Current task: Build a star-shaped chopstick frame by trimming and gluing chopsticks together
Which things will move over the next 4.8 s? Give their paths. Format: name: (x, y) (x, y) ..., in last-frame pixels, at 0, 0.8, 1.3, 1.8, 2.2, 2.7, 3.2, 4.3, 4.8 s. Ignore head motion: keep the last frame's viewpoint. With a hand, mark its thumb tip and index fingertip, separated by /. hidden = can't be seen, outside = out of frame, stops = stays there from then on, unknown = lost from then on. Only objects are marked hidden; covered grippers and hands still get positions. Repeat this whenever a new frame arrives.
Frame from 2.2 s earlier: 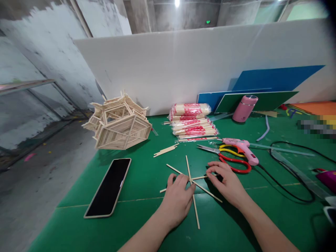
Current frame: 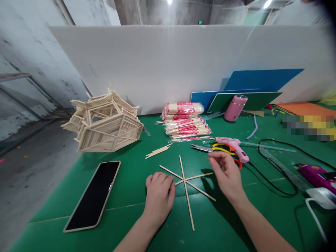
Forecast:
left hand: (173, 183)/(176, 182) (164, 179)/(166, 177) (161, 176)/(163, 176) (160, 176)/(160, 182) (173, 187)/(173, 187) (174, 188)/(175, 189) (174, 186)/(175, 189) (176, 184)/(177, 188) (177, 183)/(179, 188)
right hand: (213, 160)/(212, 156) (217, 151)/(214, 161) (210, 152)/(215, 141) (210, 153)/(213, 143) (208, 154)/(210, 145) (205, 156)/(203, 150) (197, 173)/(193, 173) (186, 181)/(181, 180) (186, 181)/(181, 180)

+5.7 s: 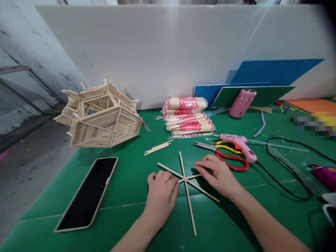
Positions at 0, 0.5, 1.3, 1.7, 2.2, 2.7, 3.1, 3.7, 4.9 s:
left hand: (176, 183)/(179, 187) (169, 176)/(172, 176) (174, 177)/(175, 180) (177, 183)/(177, 189) (177, 184)/(176, 190) (178, 184)/(183, 179) (179, 183)/(182, 178) (159, 145)/(157, 149) (155, 148)/(156, 150)
right hand: (199, 168)/(194, 166) (214, 157)/(210, 153) (203, 166)/(198, 164) (197, 174)/(192, 171) (202, 168)/(197, 165) (193, 168)/(184, 164) (197, 163)/(188, 161) (215, 155)/(212, 155) unknown

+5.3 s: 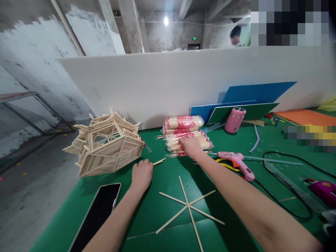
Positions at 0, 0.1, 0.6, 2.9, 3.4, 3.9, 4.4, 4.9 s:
wooden chopstick: hidden hidden (200, 124) hidden hidden (225, 201) (203, 165) (228, 169)
wooden chopstick: hidden hidden (201, 127) hidden hidden (226, 203) (206, 165) (230, 169)
clear and red chopstick wrapper: (185, 143) (186, 137) (198, 122) hidden hidden hidden hidden hidden
right hand: (180, 143)/(180, 138) (182, 140)/(180, 136) (200, 126)/(194, 121) unknown

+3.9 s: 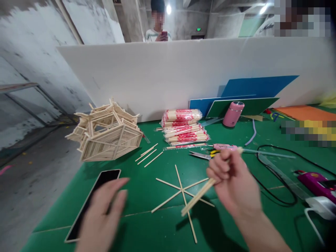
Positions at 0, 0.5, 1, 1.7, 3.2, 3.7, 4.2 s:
wooden chopstick: (211, 181) (195, 152) (218, 155) (219, 157) (225, 164) (214, 170) (196, 173)
wooden chopstick: (212, 183) (198, 152) (221, 156) (221, 159) (227, 165) (216, 171) (198, 175)
right hand: (235, 148)/(230, 157) (194, 147)/(189, 156) (218, 149)/(210, 159) (220, 152)/(211, 161) (225, 160)/(216, 164) (219, 162)/(210, 167) (198, 165)/(193, 168)

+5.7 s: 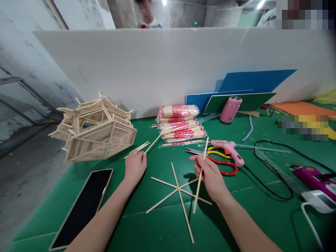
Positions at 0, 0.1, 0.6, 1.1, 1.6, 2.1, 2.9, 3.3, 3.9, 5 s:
wooden chopstick: (201, 174) (203, 174) (203, 174) (190, 174) (168, 176) (147, 188) (139, 209) (145, 198) stops
left hand: (145, 154)/(146, 158) (143, 155)/(144, 159) (147, 159)/(146, 156) (182, 186)/(187, 190) (169, 179)/(170, 175) (170, 180)/(172, 175) (163, 201)/(169, 196) (165, 199)/(172, 193) stops
right hand: (199, 157)/(191, 159) (200, 156)/(192, 159) (201, 156)/(192, 158) (190, 166)/(182, 169) (201, 159)/(194, 163) (208, 156)/(203, 164) (221, 164)/(217, 158) (220, 164)/(216, 158) (222, 163)/(215, 157) (235, 160)/(236, 152)

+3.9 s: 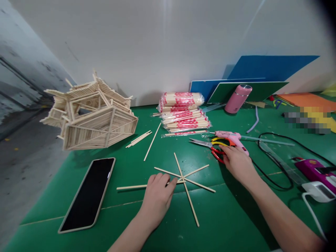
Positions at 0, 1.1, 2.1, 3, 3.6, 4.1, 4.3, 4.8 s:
wooden chopstick: (151, 185) (151, 186) (151, 187) (149, 182) (153, 177) (156, 198) (157, 200) (145, 197)
pink hot glue gun: (235, 138) (235, 142) (243, 138) stops
left hand: (171, 185)/(177, 181) (171, 186)/(176, 183) (171, 187)/(176, 184) (172, 184)/(180, 179) (172, 182)/(176, 183) (178, 193)/(184, 191) (180, 195)/(185, 192) (173, 187)/(177, 181)
right hand: (225, 153)/(218, 147) (239, 151)/(240, 143) (227, 152)/(224, 148) stops

